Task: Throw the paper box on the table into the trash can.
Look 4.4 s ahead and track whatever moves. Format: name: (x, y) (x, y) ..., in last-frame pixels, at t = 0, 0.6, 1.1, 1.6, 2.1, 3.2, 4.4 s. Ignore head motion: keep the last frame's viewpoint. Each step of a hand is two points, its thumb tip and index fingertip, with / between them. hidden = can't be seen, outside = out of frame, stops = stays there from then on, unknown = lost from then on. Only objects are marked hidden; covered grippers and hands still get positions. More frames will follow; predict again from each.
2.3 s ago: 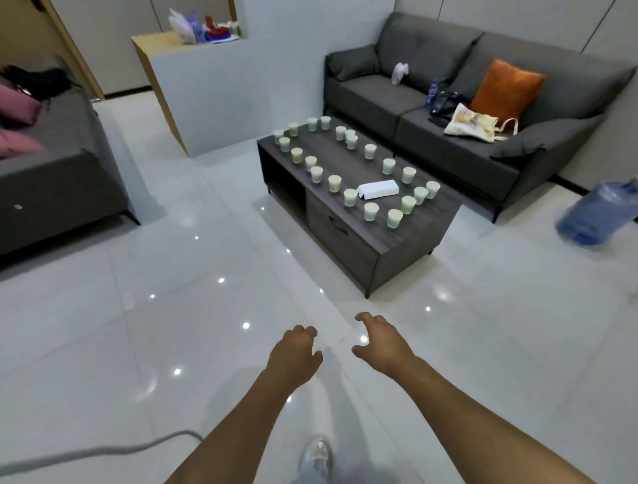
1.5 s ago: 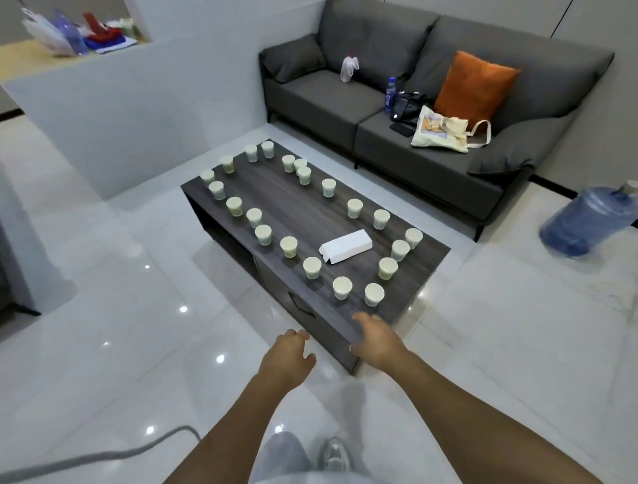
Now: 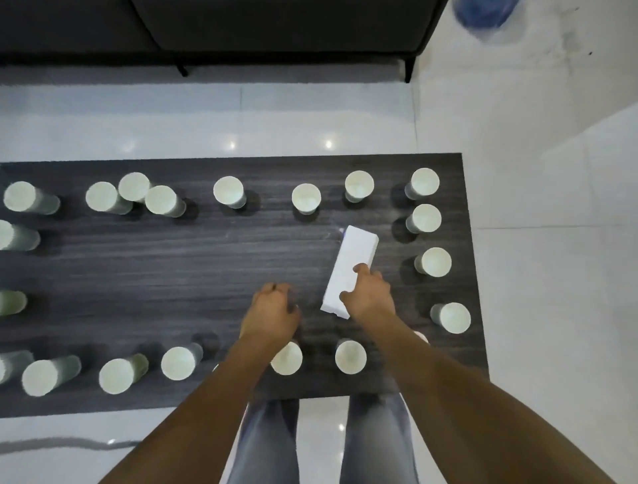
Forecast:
white paper box: (350, 270) (353, 267) (354, 271) (443, 376) outside outside outside
left hand: (293, 303)/(287, 290) (297, 286)/(297, 272) (304, 293)/(304, 276) (400, 363)/(401, 335) outside outside outside
right hand: (345, 290)/(356, 267) (334, 268)/(360, 245) (334, 280)/(358, 249) (408, 397)/(461, 359) outside outside outside

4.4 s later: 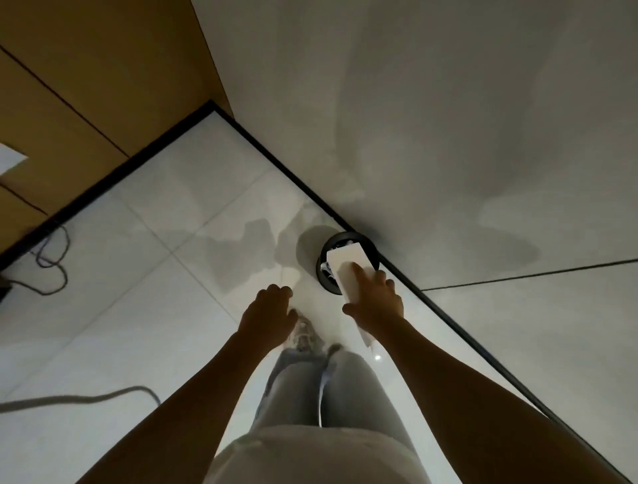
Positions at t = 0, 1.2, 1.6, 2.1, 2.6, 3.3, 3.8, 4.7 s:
white paper box: (354, 282) (344, 268) (347, 262) stops
left hand: (296, 304)/(290, 289) (308, 267)/(305, 261) (307, 266)/(304, 259) (309, 268)/(303, 258) (315, 440)/(297, 423) outside outside unknown
right hand: (345, 306)/(354, 266) (337, 270)/(342, 250) (337, 262)/(345, 247) (330, 260)/(330, 237) (343, 398)/(308, 371) outside outside unknown

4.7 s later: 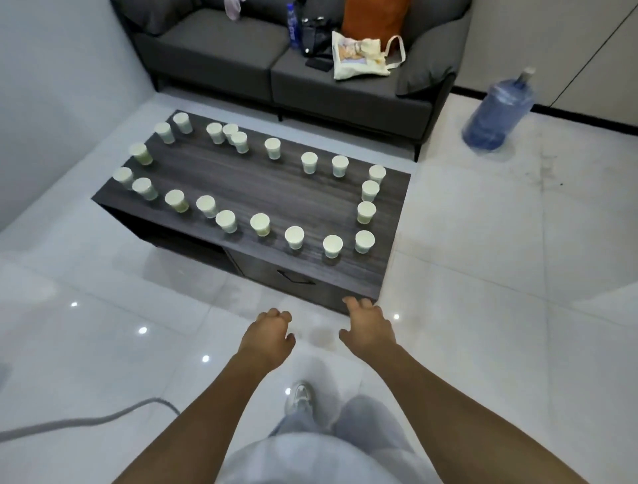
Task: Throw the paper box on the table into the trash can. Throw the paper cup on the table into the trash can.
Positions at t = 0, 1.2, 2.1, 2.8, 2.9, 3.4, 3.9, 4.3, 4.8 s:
white and blue paper cup: (364, 242) (364, 242) (374, 234) (418, 378) (444, 444) outside outside hidden hidden
white and blue paper cup: (333, 245) (333, 245) (352, 232) (405, 329) (436, 387) outside outside hidden hidden
left hand: (291, 328)/(289, 311) (344, 243)/(338, 226) (348, 238)/(357, 229) (397, 334)/(425, 329) (424, 390)/(459, 389) outside outside unknown
right hand: (342, 327)/(346, 296) (357, 238)/(363, 221) (368, 240)/(376, 226) (403, 374)/(434, 370) (428, 437)/(467, 438) outside outside unknown

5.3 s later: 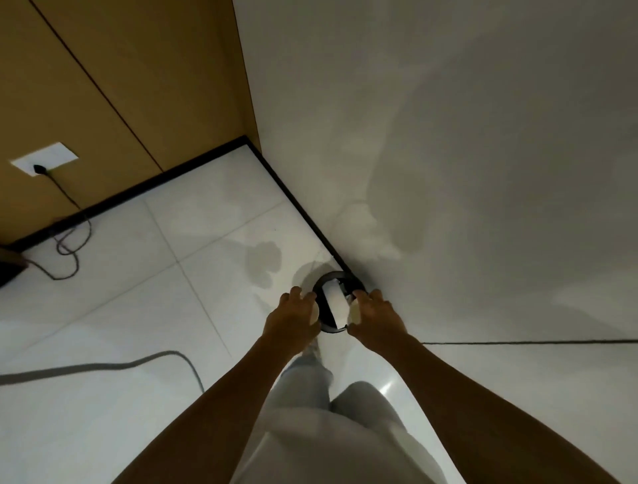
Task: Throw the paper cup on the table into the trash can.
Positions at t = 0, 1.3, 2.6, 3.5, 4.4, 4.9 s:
white and blue paper cup: (356, 312) (342, 287) stops
white and blue paper cup: (313, 312) (333, 291) stops
left hand: (324, 317)/(314, 288) (340, 291)/(329, 277) (310, 335)/(294, 322) outside unknown
right hand: (346, 325)/(355, 292) (336, 290)/(340, 273) (321, 322)/(305, 301) outside unknown

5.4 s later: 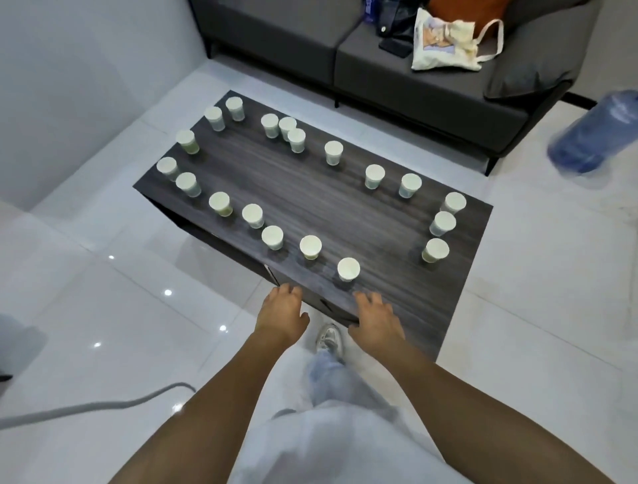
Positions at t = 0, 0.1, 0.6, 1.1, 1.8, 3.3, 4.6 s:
white and blue paper cup: (348, 270) (348, 270) (348, 270) (343, 275) (355, 315) outside hidden
white and green paper cup: (310, 247) (310, 247) (310, 247) (314, 258) (336, 289) outside hidden
left hand: (305, 309)/(299, 288) (309, 285)/(303, 268) (316, 243)/(316, 229) (312, 265)/(322, 248) (330, 296)/(354, 286) unknown
right hand: (352, 322)/(356, 293) (350, 299)/(356, 271) (345, 267)/(349, 249) (340, 281)/(342, 261) (342, 310)/(364, 299) unknown

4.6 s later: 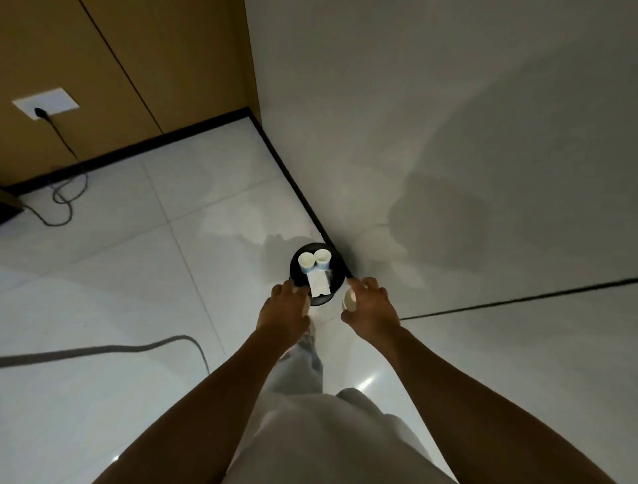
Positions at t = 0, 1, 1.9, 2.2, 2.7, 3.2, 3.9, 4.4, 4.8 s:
white and blue paper cup: (352, 300) (329, 249) (325, 257) (327, 256) (327, 256) hidden hidden hidden hidden
white and green paper cup: (303, 303) (304, 253) (308, 257) (310, 258) (310, 258) hidden hidden hidden hidden
left hand: (308, 312)/(307, 283) (308, 252)/(302, 236) (309, 265)/(305, 246) (299, 263)/(294, 247) (269, 368)/(242, 363) outside outside unknown
right hand: (339, 312)/(349, 276) (321, 248)/(323, 233) (324, 260)/(318, 243) (314, 255)/(304, 235) (280, 350)/(247, 336) outside outside unknown

